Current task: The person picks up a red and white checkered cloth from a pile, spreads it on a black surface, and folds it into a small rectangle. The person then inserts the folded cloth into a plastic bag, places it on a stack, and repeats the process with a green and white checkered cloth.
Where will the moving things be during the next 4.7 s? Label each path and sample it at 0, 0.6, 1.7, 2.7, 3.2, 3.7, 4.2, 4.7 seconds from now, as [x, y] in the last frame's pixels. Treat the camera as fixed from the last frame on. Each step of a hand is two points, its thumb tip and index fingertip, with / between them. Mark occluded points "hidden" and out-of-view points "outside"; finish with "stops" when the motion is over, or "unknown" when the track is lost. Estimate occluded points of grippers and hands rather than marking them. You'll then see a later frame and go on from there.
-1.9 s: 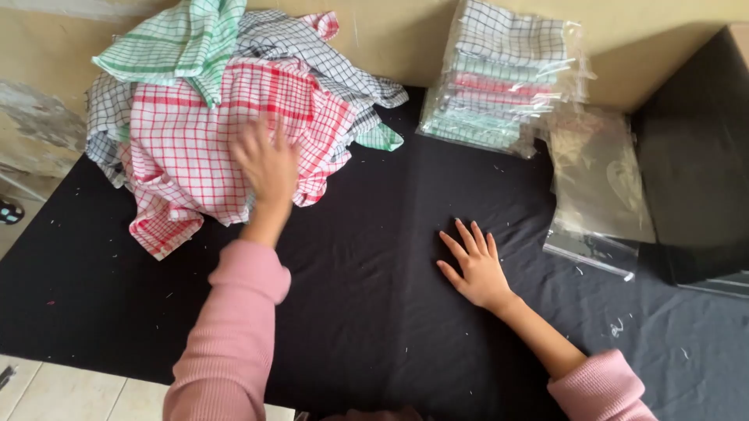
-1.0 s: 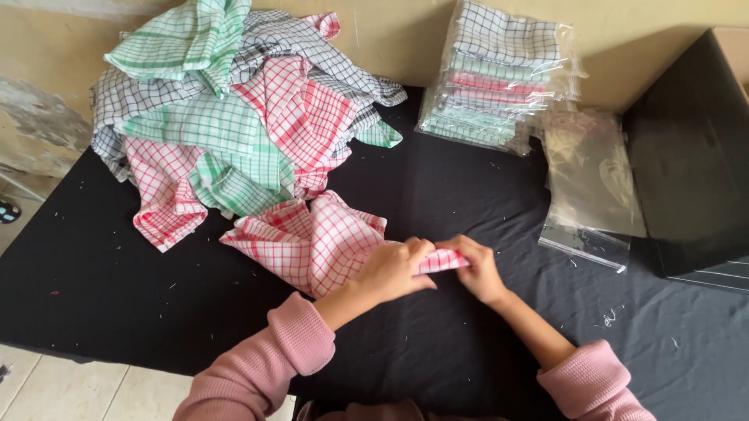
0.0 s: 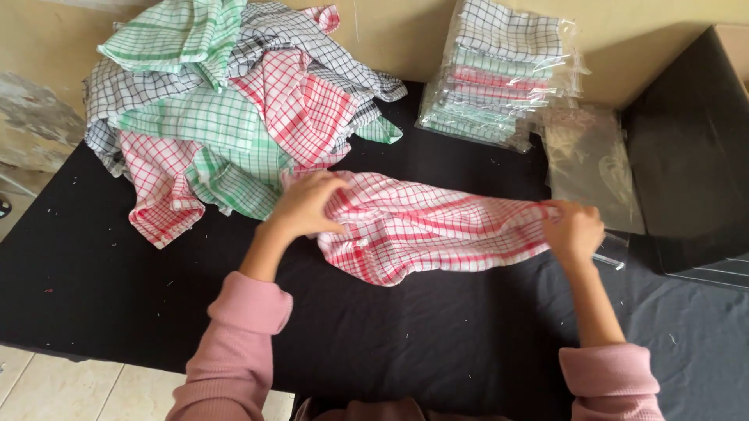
red and white checkered cloth: [427, 228] [437, 231] [439, 239] [453, 214] [455, 162] [464, 171] [433, 238] [435, 241]
left hand: [346, 240]/[351, 188] [396, 221]/[373, 160] [402, 214]/[395, 203] [225, 162]/[241, 147] [321, 67]/[332, 46] [272, 191]/[295, 142] [270, 319]/[290, 302] [359, 133]/[337, 146]
right hand: [548, 221]/[548, 205] [539, 212]/[548, 208] [494, 236]/[508, 214] [671, 213]/[673, 198] [612, 104]/[675, 82] [665, 259]/[685, 242] [568, 365]/[565, 359] [551, 161]/[560, 183]

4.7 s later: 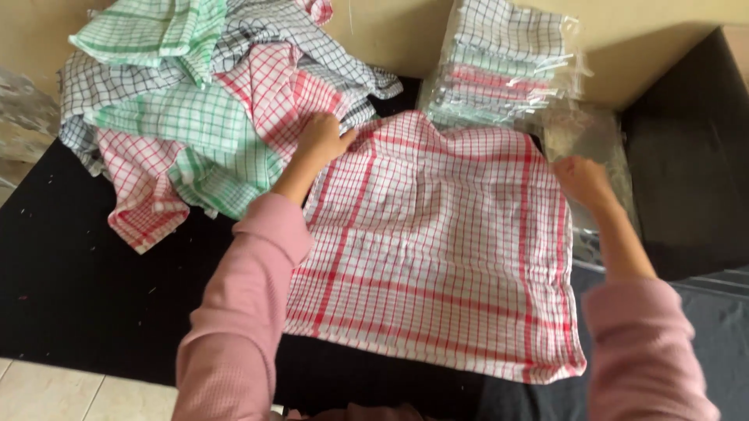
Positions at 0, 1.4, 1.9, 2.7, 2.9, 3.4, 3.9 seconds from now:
red and white checkered cloth: [435, 243] [435, 233] [437, 230] [435, 243] [436, 224] [440, 202] [441, 203]
left hand: [359, 131]/[335, 144] [406, 257]/[413, 226] [332, 365]/[368, 286] [267, 332]/[278, 339] [283, 260]/[290, 254] [324, 168]/[323, 161] [312, 210]/[291, 231]
right hand: [556, 161]/[563, 184] [450, 249]/[447, 220] [499, 380]/[484, 316] [580, 382]/[551, 371] [599, 317]/[591, 316] [566, 218]/[571, 219] [586, 260]/[589, 253]

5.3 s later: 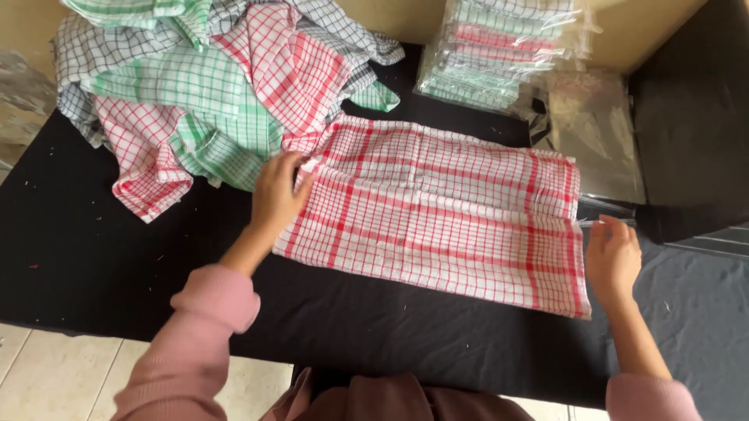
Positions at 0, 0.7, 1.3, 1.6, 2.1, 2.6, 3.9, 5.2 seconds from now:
red and white checkered cloth: [433, 213] [438, 211] [433, 213] [435, 211] [439, 212] [445, 213] [437, 238] [430, 238]
left hand: [317, 175]/[305, 156] [348, 222]/[333, 183] [409, 229]/[420, 200] [324, 201]/[314, 171] [351, 230]/[356, 203] [374, 130]/[389, 108] [300, 240]/[312, 231] [334, 203]/[330, 173]
right hand: [599, 224]/[602, 218] [515, 244]/[528, 217] [456, 234]/[455, 205] [550, 244]/[566, 224] [521, 268]/[524, 240] [529, 150]/[533, 138] [584, 290]/[566, 289] [530, 225]/[538, 204]

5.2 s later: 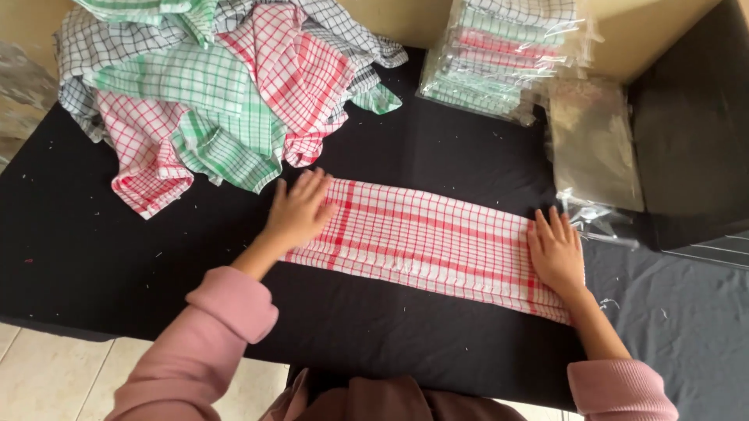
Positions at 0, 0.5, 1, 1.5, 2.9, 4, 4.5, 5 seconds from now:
red and white checkered cloth: [429, 243] [432, 244] [423, 235] [423, 233] [459, 241] stops
left hand: [334, 206]/[331, 176] [329, 190]/[305, 201] [302, 179]/[296, 181] [406, 239]/[413, 208] [405, 204]/[403, 179] [387, 275]/[406, 232] [398, 302]/[425, 266] [402, 317]/[426, 281]
right hand: [529, 233]/[537, 212] [553, 236]/[583, 235] [567, 219]/[592, 211] [434, 230]/[438, 205] [437, 177]/[395, 180] [424, 235]/[418, 201] [383, 230]/[362, 228] [383, 192]/[377, 179]

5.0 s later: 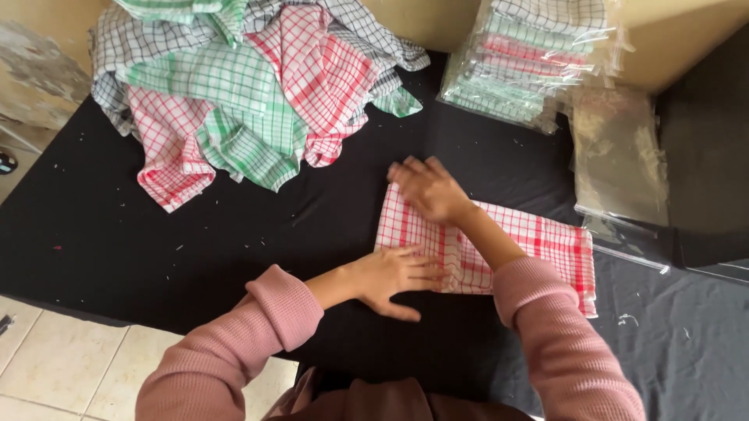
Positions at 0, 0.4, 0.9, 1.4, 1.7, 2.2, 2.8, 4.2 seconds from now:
red and white checkered cloth: [482, 248] [484, 250] [514, 253] [514, 256] [520, 258] [523, 261] [523, 260] [462, 239]
left hand: [417, 323]/[443, 288] [413, 235]/[391, 207] [468, 224]/[468, 193] [474, 277]/[491, 253] [489, 285]/[504, 264] [487, 292]/[501, 273] [480, 302]/[493, 271] [454, 229]/[445, 194]
right hand: [402, 196]/[396, 182] [438, 202]/[436, 181] [484, 210]/[466, 193] [502, 207]/[496, 220] [506, 210]/[511, 216] [517, 215]/[526, 213] [479, 229]/[475, 205] [477, 209]/[466, 196]

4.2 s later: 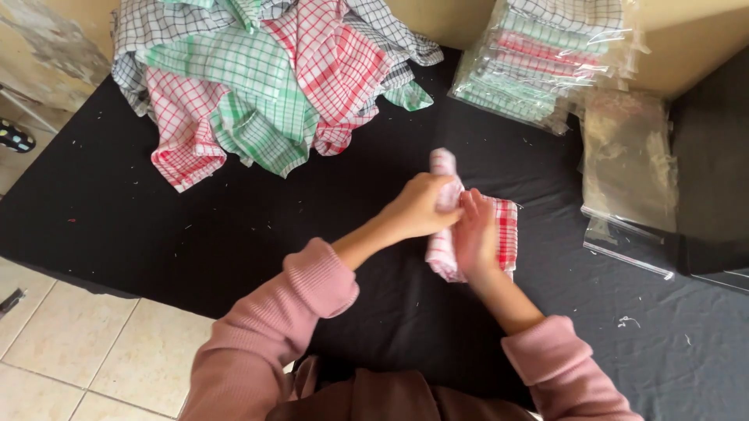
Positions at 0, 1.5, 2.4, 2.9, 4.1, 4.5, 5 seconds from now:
red and white checkered cloth: [468, 228] [482, 230] [487, 237] [483, 240] [501, 240] [499, 244] [479, 240]
clear plastic bag: [628, 161] [628, 161] [628, 161] [628, 161] [633, 161] [593, 160] [525, 170]
clear plastic bag: hidden hidden hidden hidden [631, 231] [618, 218] [608, 213]
left hand: [461, 216]/[454, 182] [478, 270]/[467, 220] [480, 280]/[472, 230] [490, 315]/[519, 282] [480, 308]/[502, 280] [488, 226]/[476, 203] [484, 192]/[464, 182]
right hand: [484, 199]/[474, 187] [484, 194]/[478, 200] [510, 231]/[517, 201] [463, 222]/[445, 204] [581, 212]/[584, 211] [594, 191]/[594, 185] [515, 194]/[514, 193]

